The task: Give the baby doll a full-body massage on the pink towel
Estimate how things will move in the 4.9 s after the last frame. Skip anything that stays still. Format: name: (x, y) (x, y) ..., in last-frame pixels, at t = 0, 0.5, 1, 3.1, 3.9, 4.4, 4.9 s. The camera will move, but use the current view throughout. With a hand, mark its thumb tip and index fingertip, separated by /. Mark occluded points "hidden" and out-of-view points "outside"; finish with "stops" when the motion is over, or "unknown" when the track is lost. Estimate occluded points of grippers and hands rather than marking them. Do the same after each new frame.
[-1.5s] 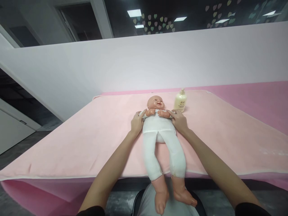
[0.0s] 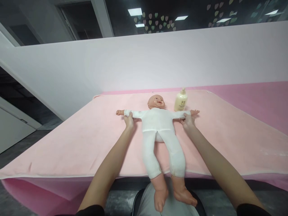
left hand: (131, 113)/(130, 112) (131, 112)/(130, 112) (135, 111)/(132, 110) (142, 115)/(141, 108) (141, 114)/(139, 107) (134, 112)/(132, 111) (142, 115)/(138, 106)
right hand: (183, 114)/(188, 110) (184, 113)/(191, 109) (186, 111)/(190, 108) (180, 111)/(187, 101) (179, 111)/(181, 103) (183, 114)/(184, 112) (178, 111)/(181, 103)

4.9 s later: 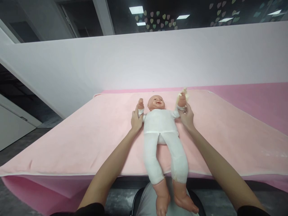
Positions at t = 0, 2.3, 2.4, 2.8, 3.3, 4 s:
left hand: (142, 114)/(139, 105) (138, 112)/(135, 109) (136, 111)/(133, 109) unknown
right hand: (179, 111)/(182, 102) (184, 108)/(187, 106) (185, 110)/(187, 108) (186, 113)/(189, 111) (197, 111)/(202, 108) (194, 113)/(199, 109)

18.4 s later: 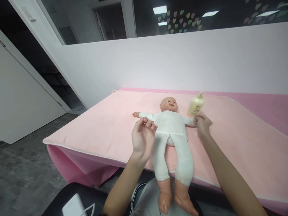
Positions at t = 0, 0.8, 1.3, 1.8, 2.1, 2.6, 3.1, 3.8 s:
left hand: (145, 117)/(144, 121) (160, 112)/(160, 112) (157, 114)/(154, 119) (156, 114)/(153, 118) (154, 112)/(155, 117) (155, 111)/(157, 113) (154, 112)/(154, 111) (160, 113)/(163, 114)
right hand: (197, 119)/(195, 116) (195, 120)/(193, 117) (195, 119)/(192, 117) (194, 119)/(192, 117) stops

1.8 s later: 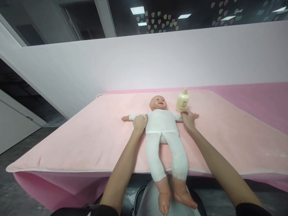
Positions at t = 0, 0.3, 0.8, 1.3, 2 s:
left hand: (146, 114)/(144, 120) (144, 113)/(146, 118) (145, 112)/(148, 114) (144, 113)/(144, 112) (150, 113)/(154, 114)

